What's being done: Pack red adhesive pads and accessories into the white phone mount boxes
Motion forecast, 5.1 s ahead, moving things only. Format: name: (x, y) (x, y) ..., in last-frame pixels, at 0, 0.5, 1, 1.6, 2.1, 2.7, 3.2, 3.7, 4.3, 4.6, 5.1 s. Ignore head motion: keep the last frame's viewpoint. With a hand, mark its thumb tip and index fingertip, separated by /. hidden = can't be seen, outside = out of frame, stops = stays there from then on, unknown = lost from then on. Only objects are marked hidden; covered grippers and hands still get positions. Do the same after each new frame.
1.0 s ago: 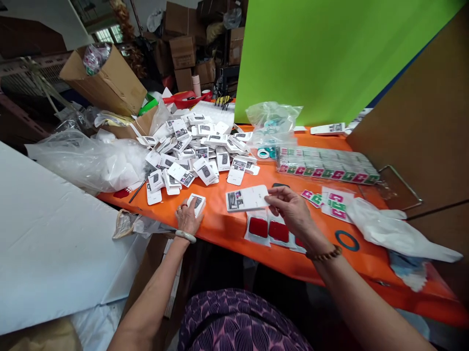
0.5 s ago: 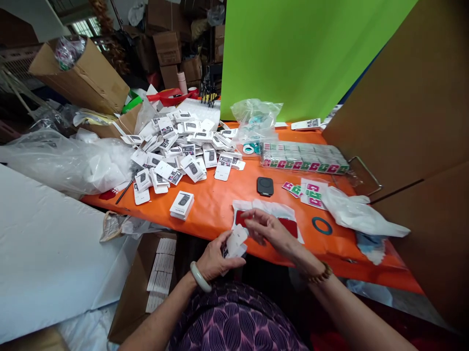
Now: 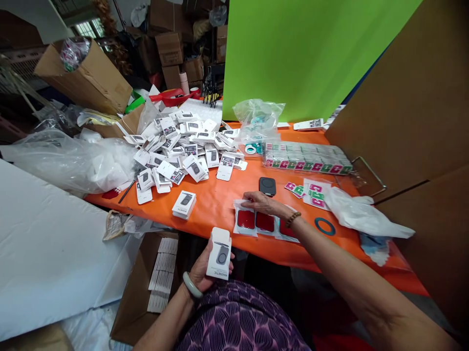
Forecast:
white phone mount box: (220, 255) (220, 255) (234, 271) (235, 279) (239, 282) (243, 280) (244, 284) (242, 289) (241, 287) (241, 292) (187, 205)
red adhesive pad in clear bag: (245, 219) (241, 216) (237, 242) hidden hidden hidden hidden hidden hidden hidden hidden
left hand: (212, 237)/(230, 246) (209, 238)/(232, 245) (219, 251)/(245, 264) (226, 272)/(251, 273) (230, 263)/(231, 261) (237, 261)/(231, 252) (239, 266)/(238, 273) (240, 274)/(237, 270) (235, 264)/(233, 269) (238, 284)/(236, 274) (186, 193)/(188, 191)
right hand: (243, 204)/(248, 207) (240, 209)/(238, 203) (235, 237)/(236, 231) (240, 264)/(232, 257) (240, 257)/(243, 262) (248, 273)/(247, 261) (247, 267)/(253, 274) (248, 276)/(243, 276) (242, 263)/(242, 270) (242, 279)/(239, 276) (235, 192)/(231, 183)

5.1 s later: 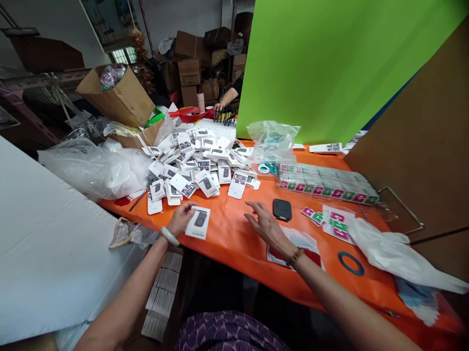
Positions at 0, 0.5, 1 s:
white phone mount box: (237, 185) (238, 195) (239, 208)
left hand: (197, 208)/(199, 206) (194, 207)/(196, 202) (218, 229)/(213, 215)
right hand: (248, 213)/(244, 202) (237, 194)/(227, 193) (247, 200)/(242, 200)

